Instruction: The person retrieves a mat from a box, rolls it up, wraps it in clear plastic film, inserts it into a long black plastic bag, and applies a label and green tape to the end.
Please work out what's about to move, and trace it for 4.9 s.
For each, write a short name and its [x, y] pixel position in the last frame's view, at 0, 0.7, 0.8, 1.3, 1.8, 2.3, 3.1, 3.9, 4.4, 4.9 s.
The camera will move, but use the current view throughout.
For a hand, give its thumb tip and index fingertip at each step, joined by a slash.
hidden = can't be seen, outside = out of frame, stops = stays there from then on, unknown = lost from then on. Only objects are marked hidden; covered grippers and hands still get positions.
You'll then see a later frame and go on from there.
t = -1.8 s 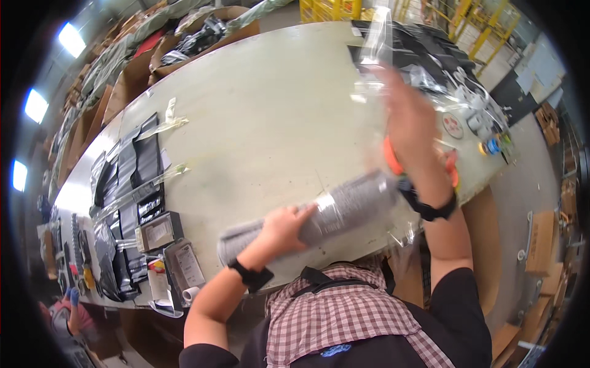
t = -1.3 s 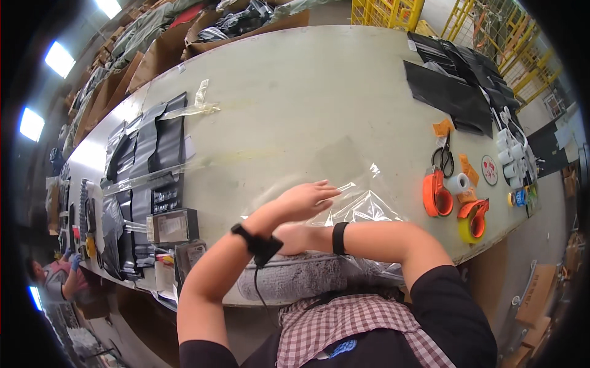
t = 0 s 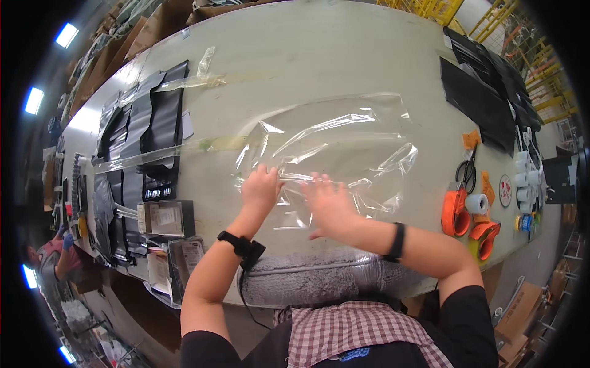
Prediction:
rolled gray mat: [336, 279] [336, 279] [336, 279] [336, 279] [336, 279] [336, 279] [336, 279] [337, 253] [344, 235] [350, 224]
clear plastic film: [327, 156] [315, 70] [279, 92] [358, 136] [344, 156] [331, 160] [342, 173] [345, 172] [369, 158] [321, 139]
left hand: [285, 188]/[271, 168] [218, 155]/[209, 146] [170, 146]/[165, 147] [268, 192]/[286, 176] [266, 214]/[264, 201] [240, 234]/[248, 193] [243, 247]/[250, 210] [221, 243]/[248, 234] [317, 187]/[335, 178] [205, 113]/[212, 104]
right hand: [312, 230]/[310, 181] [324, 100]/[299, 72] [364, 109]/[350, 92] [412, 194]/[421, 173] [430, 176]/[443, 147] [409, 220]/[392, 186] [428, 210]/[414, 204] [349, 256]/[340, 215] [329, 250]/[316, 233] [316, 254]/[307, 221]

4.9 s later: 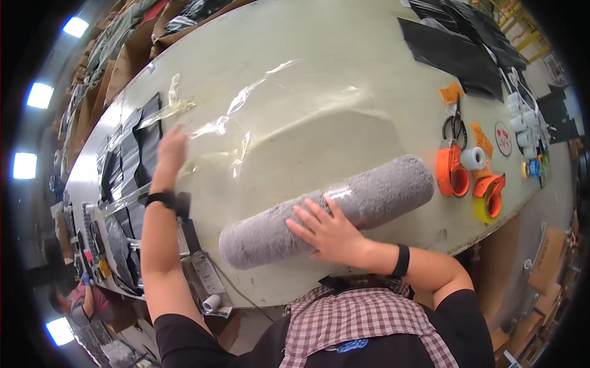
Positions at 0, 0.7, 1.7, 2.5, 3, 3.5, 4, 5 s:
rolled gray mat: [330, 212] [305, 186] [327, 225] [324, 214] [316, 214] [323, 217] [313, 196] [344, 253]
clear plastic film: [295, 133] [291, 134] [327, 189] [319, 180] [306, 191] [310, 197] [308, 186] [348, 244]
left hand: [182, 140]/[186, 130] [199, 174]/[197, 178] [278, 259]/[272, 226] [265, 210]/[281, 188] [231, 218]/[239, 211] [204, 222]/[210, 216] [278, 245]/[269, 193] [312, 270]/[309, 226]
right hand: [310, 247]/[290, 217] [296, 202]/[278, 161] [340, 246]/[319, 205] [326, 228]/[306, 226] [327, 221]/[302, 215] [335, 221]/[314, 219] [373, 184]/[340, 142] [382, 272]/[372, 232]

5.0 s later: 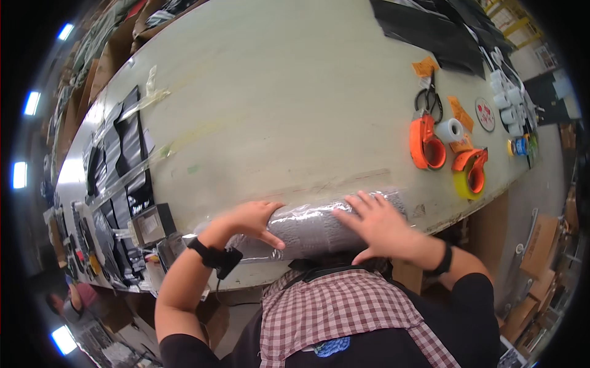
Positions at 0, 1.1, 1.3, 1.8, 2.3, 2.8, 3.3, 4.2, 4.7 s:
rolled gray mat: [313, 228] [326, 228] [329, 228] [316, 226] [325, 233] [326, 233] [326, 230] [296, 229] [300, 235]
clear plastic film: [313, 216] [328, 221] [329, 219] [315, 213] [323, 226] [324, 224] [328, 215] [290, 216] [295, 222]
left hand: [281, 246]/[280, 203] [368, 170]/[366, 163] [336, 130]/[335, 127] [354, 164]/[352, 161] [374, 170]/[368, 163] [371, 171]/[367, 166] [288, 110]/[287, 114] [280, 340]/[276, 342] [296, 244]/[277, 205]
right hand: [355, 249]/[342, 205] [337, 227]/[323, 210] [339, 224]/[324, 206] [350, 237]/[332, 206] [335, 233]/[322, 214] [337, 232]/[323, 213] [344, 226]/[330, 211] [358, 237]/[339, 217] [357, 232]/[340, 223]

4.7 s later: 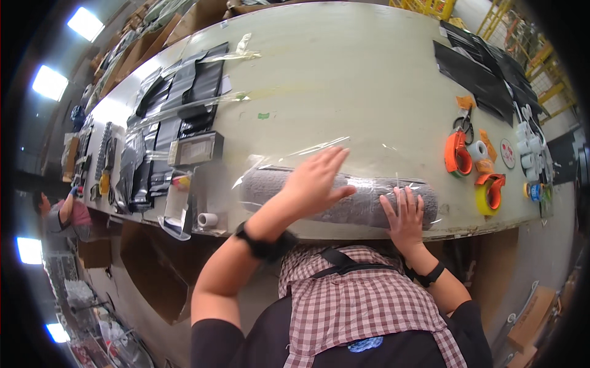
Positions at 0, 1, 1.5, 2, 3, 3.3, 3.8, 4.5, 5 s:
rolled gray mat: [343, 201] [345, 207] [337, 206] [345, 205] [346, 207] [345, 208] [337, 212] [347, 207] [345, 207]
clear plastic film: [343, 187] [348, 194] [341, 193] [347, 193] [349, 194] [347, 197] [337, 205] [348, 194] [346, 194]
left hand: [352, 186]/[347, 148] [260, 151]/[248, 151] [295, 225]/[321, 181] [291, 225]/[314, 177] [289, 227]/[310, 181] [290, 231]/[311, 183] [294, 232]/[306, 183] [298, 232]/[316, 189] [297, 229]/[312, 185]
right hand: [392, 213]/[384, 194] [390, 223]/[381, 209] [408, 198]/[422, 173] [456, 214]/[451, 218] [503, 241]/[502, 246] [341, 221]/[352, 187] [308, 185]/[316, 188] [368, 133]/[367, 130] [405, 156]/[405, 152]

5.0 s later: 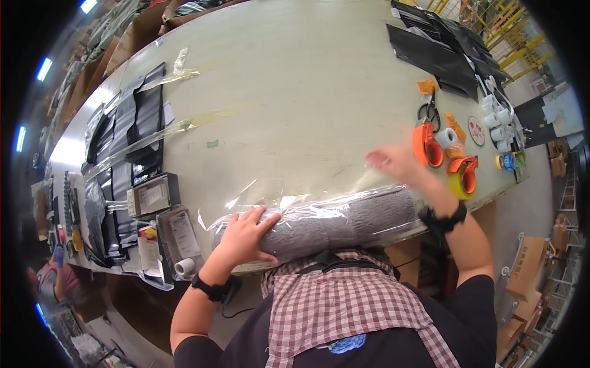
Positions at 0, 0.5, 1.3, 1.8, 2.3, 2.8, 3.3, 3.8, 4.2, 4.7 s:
rolled gray mat: [316, 227] [317, 231] [321, 231] [325, 233] [325, 232] [316, 235] [317, 232] [312, 235] [299, 233] [299, 184]
clear plastic film: [314, 213] [314, 215] [318, 215] [321, 217] [323, 217] [314, 221] [315, 219] [310, 221] [297, 220] [298, 178]
left hand: [272, 259]/[277, 211] [209, 191]/[197, 192] [242, 193]/[231, 194] [237, 204]/[234, 196] [281, 248]/[289, 205] [259, 254]/[249, 226] [250, 240]/[245, 228] [240, 228]/[230, 211] [226, 235]/[225, 231] [263, 223]/[261, 173]
right hand: [370, 164]/[369, 156] [346, 243]/[327, 202] [346, 243]/[327, 203] [345, 243]/[326, 204] [346, 241]/[327, 203] [368, 239]/[363, 198] [368, 240]/[367, 205] [368, 233]/[362, 200] [370, 229]/[363, 199] [344, 160]/[340, 129]

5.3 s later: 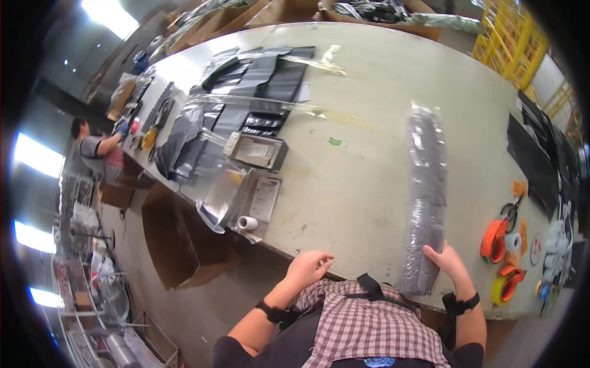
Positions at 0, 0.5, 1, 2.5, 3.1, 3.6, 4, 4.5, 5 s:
rolled gray mat: [427, 198] [434, 206] [435, 198] [337, 189] [428, 204] [422, 251] [376, 280] [377, 282] [373, 277]
clear plastic film: [427, 193] [434, 202] [434, 193] [339, 183] [430, 199] [424, 246] [377, 276] [378, 278] [375, 273]
long black plastic bag: hidden [207, 133] [205, 123] [182, 164] [392, 166] [380, 131] [385, 135] [384, 127] [401, 125]
left hand: [332, 262]/[334, 256] [246, 234]/[245, 235] [188, 169]/[188, 165] [155, 265]/[155, 254] [352, 240]/[370, 235] [383, 192]/[392, 181] [384, 185]/[384, 180] [400, 185]/[399, 179] [379, 164]/[392, 159]
right hand: [420, 252]/[436, 230] [417, 252]/[449, 215] [414, 280]/[430, 262] [217, 102]/[215, 70] [419, 209]/[457, 191] [424, 301]/[439, 266] [386, 313]/[398, 289] [389, 298]/[391, 284] [393, 292]/[380, 290]

